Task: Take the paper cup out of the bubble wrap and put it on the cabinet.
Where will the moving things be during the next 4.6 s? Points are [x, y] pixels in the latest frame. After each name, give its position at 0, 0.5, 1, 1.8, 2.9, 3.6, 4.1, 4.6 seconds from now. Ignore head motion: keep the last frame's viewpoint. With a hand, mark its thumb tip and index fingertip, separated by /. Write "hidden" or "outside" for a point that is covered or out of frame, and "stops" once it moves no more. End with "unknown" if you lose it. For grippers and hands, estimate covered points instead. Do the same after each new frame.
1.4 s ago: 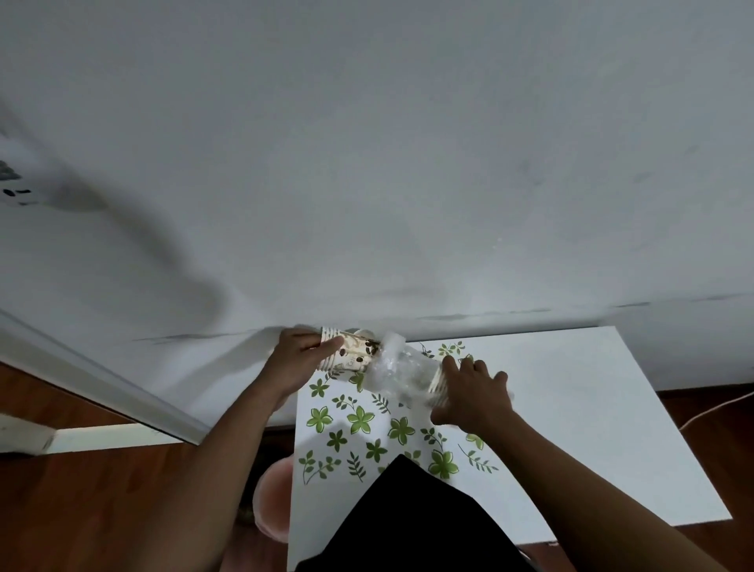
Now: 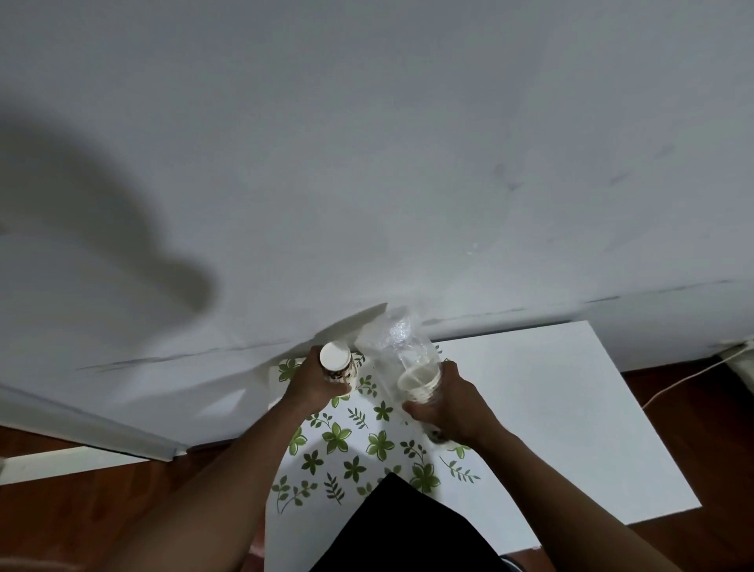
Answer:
stack of patterned paper cups: [338, 363] [337, 384] [337, 384] [337, 384] [337, 384] hidden hidden hidden
stack of patterned paper cups: [422, 387] [423, 376] [413, 381] [392, 371] [309, 324] [336, 370] [349, 358] [349, 358]
clear bubble wrap bag: [401, 351] [395, 351] [377, 377] [388, 367] [425, 367] [422, 387] [301, 399] [128, 448]
left hand: [354, 395]/[332, 356] [322, 317]/[335, 310] [339, 376]/[357, 386] [349, 369]/[354, 374] [338, 357]/[321, 334] [353, 417]/[329, 381] [255, 387]/[238, 323] [52, 446]/[51, 391]
right hand: [400, 408]/[431, 379] [395, 411]/[420, 366] [403, 425]/[406, 356] [414, 407]/[425, 365] [426, 384]/[445, 398] [425, 405]/[441, 417] [318, 436]/[333, 419] [207, 457]/[229, 428]

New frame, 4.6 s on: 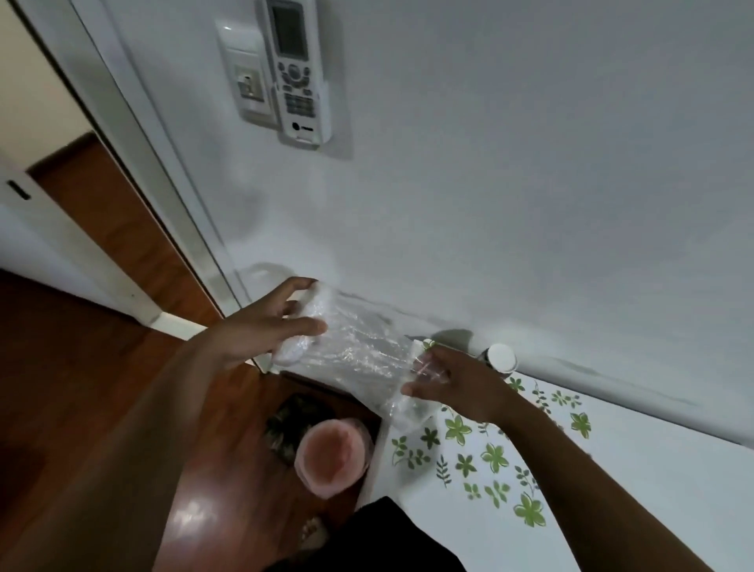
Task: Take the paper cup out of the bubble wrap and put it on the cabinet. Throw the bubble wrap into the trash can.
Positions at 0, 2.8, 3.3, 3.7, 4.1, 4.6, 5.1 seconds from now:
clear bubble wrap bag: [356, 351] [238, 499] [238, 499] [238, 499] [238, 499] [231, 503] [269, 470]
right hand: [403, 388]/[418, 374] [377, 395]/[397, 373] [287, 449]/[296, 413] [252, 489]/[260, 484] [240, 499]/[245, 489] [247, 498]/[247, 494] [296, 457]/[300, 456]

